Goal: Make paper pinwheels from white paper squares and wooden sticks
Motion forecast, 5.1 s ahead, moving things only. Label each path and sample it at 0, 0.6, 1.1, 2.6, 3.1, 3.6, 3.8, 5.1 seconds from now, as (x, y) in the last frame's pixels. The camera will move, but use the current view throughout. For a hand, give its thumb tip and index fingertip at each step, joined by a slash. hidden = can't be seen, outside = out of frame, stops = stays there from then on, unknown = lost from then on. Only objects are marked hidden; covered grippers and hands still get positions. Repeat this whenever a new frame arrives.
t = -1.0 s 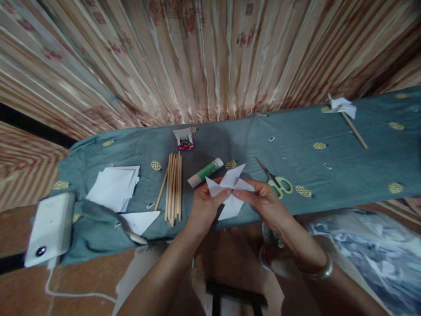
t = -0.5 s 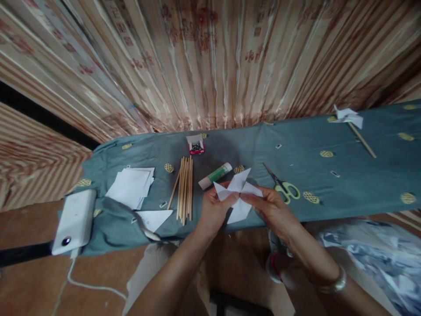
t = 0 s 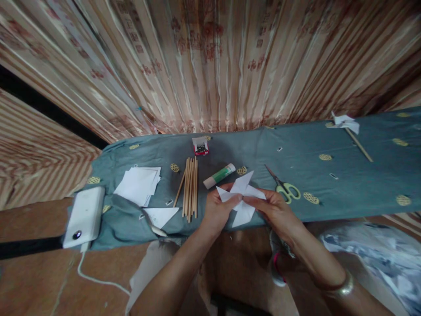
white paper pinwheel head: (242, 197) (246, 194) (250, 190) (254, 206) (255, 241) (280, 265) (282, 265) (290, 255)
wooden stick: hidden hidden hidden (222, 223) (242, 250) (270, 243) (271, 240) (260, 257)
left hand: (245, 195)/(240, 188) (207, 175)/(214, 174) (199, 174)/(199, 170) (235, 202)/(233, 201) (263, 237)/(252, 231) (285, 245)/(278, 241) (286, 244)/(276, 237) (276, 243)/(267, 248)
right hand: (243, 199)/(240, 196) (245, 195)/(244, 191) (251, 192)/(246, 185) (258, 209)/(251, 201) (262, 246)/(256, 245) (295, 269)/(284, 261) (300, 269)/(287, 260) (309, 264)/(301, 252)

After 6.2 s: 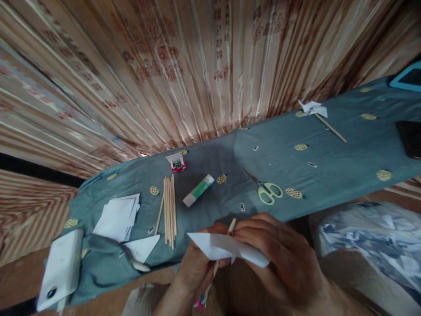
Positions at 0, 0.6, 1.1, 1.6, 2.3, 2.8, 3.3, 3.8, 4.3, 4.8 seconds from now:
white paper pinwheel head: (228, 248) (232, 236) (234, 236) (234, 236) (237, 236) (241, 221) (232, 220) (219, 231) (223, 233) (224, 233)
wooden stick: (216, 263) (221, 255) (223, 255) (223, 255) (224, 254) (223, 252) (218, 274) (221, 292) (231, 291) (232, 287)
left hand: (227, 241)/(228, 250) (230, 234)/(228, 254) (232, 236)/(230, 254) (232, 235)/(230, 251) (237, 237)/(230, 258) (235, 235)/(227, 252) (231, 236)/(234, 240) (224, 252)/(225, 251) (229, 254)/(230, 253) (230, 254)/(229, 248)
right hand: (247, 248)/(233, 243) (249, 238)/(239, 239) (251, 238)/(241, 236) (253, 239)/(242, 233) (253, 240)/(244, 235) (243, 222)/(243, 227) (232, 222)/(233, 221) (218, 235)/(222, 228) (225, 227)/(227, 223) (225, 231)/(230, 224)

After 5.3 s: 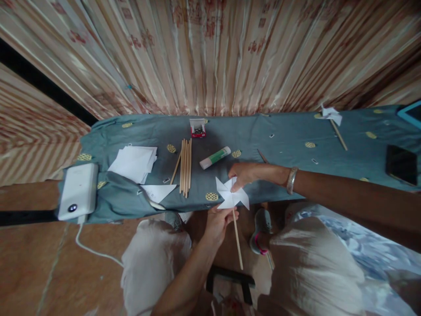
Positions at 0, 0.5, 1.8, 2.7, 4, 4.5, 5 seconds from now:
white paper pinwheel head: (232, 193) (231, 193) (230, 193) (231, 192) (246, 138) (262, 135) (257, 144)
wooden stick: (236, 228) (238, 229) (241, 225) (243, 225) (256, 175) (266, 170) (259, 178)
left hand: (237, 206)/(233, 204) (238, 206)/(235, 204) (239, 203)/(236, 203) (240, 205)/(237, 203) (257, 152)/(250, 152) (269, 161)/(261, 162) (266, 170)/(258, 171)
right hand: (233, 193)/(235, 189) (234, 192)/(235, 189) (233, 191)/(234, 189) (232, 192)/(236, 189) (259, 176)/(250, 179) (266, 172)/(259, 175) (284, 152)/(272, 159)

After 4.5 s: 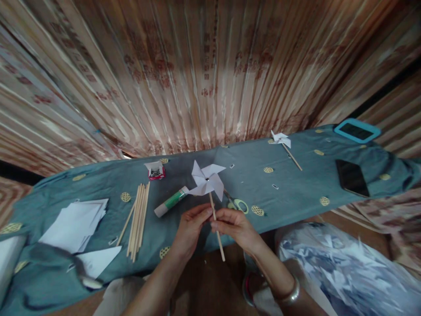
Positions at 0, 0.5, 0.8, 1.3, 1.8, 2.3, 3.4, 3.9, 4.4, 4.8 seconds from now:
white paper pinwheel head: (207, 179) (205, 188) (213, 195) (214, 195) (212, 192) (208, 189) (207, 190) (208, 189) (214, 192) (210, 190)
wooden stick: (215, 219) (210, 228) (214, 235) (214, 234) (213, 230) (210, 226) (210, 226) (210, 227) (213, 231) (211, 228)
left hand: (214, 209)/(213, 207) (213, 220)/(212, 216) (218, 228)/(217, 224) (219, 226)/(216, 224) (217, 223)/(214, 220) (214, 219)/(212, 216) (214, 220)/(213, 216) (214, 220)/(213, 217) (218, 224)/(216, 220) (214, 222)/(213, 219)
right hand: (211, 224)/(211, 224) (229, 196)/(226, 200) (233, 185)/(229, 180) (227, 192)/(225, 183) (228, 190)/(224, 190) (223, 196)/(221, 199) (216, 204)/(221, 210) (217, 202)/(224, 216) (227, 192)/(228, 195) (222, 197)/(227, 203)

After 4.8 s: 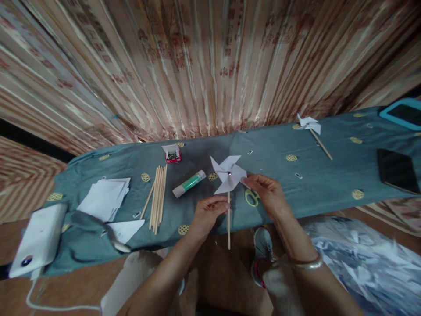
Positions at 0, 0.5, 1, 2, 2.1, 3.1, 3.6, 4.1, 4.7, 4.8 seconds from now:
white paper pinwheel head: (229, 173) (228, 172) (229, 172) (234, 179) (233, 177) (219, 168) (218, 168) (219, 170) stops
wooden stick: (229, 210) (228, 208) (229, 208) (231, 218) (230, 217) (222, 204) (222, 204) (220, 208) stops
left hand: (233, 204)/(231, 201) (233, 202)/(230, 200) (234, 203)/(231, 200) (238, 211)/(234, 207) (236, 211)/(233, 206) (225, 198)/(222, 194) (224, 198)/(221, 193) (225, 200)/(222, 196) stops
right hand: (243, 180)/(247, 187) (235, 185)/(246, 196) (231, 191)/(236, 198) (248, 177)/(249, 179) (247, 177)/(249, 180) (228, 180)/(235, 187) (222, 185)/(223, 184) (245, 167)/(242, 180) (239, 174)/(240, 179) (237, 176)/(239, 181)

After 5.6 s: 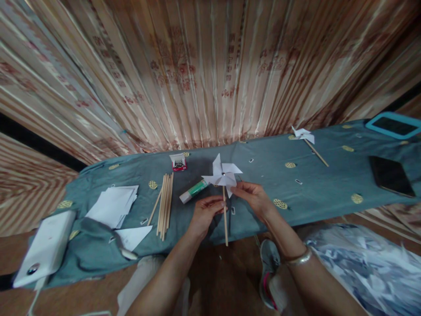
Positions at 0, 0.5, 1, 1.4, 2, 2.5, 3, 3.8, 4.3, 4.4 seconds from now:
white paper pinwheel head: (223, 174) (224, 174) (214, 168) (235, 154) (302, 134) hidden hidden (290, 141) stops
wooden stick: (225, 209) (226, 209) (221, 205) (242, 189) (313, 153) hidden hidden (306, 159) stops
left hand: (229, 202)/(226, 199) (230, 202)/(226, 199) (224, 196)/(221, 192) (226, 198)/(223, 193) (230, 203)/(226, 199) (230, 205)/(227, 202) (230, 207)/(228, 204) unknown
right hand: (229, 190)/(235, 196) (225, 193)/(228, 198) (220, 211)/(223, 211) (240, 194)/(243, 200) (308, 159)/(312, 161) unknown

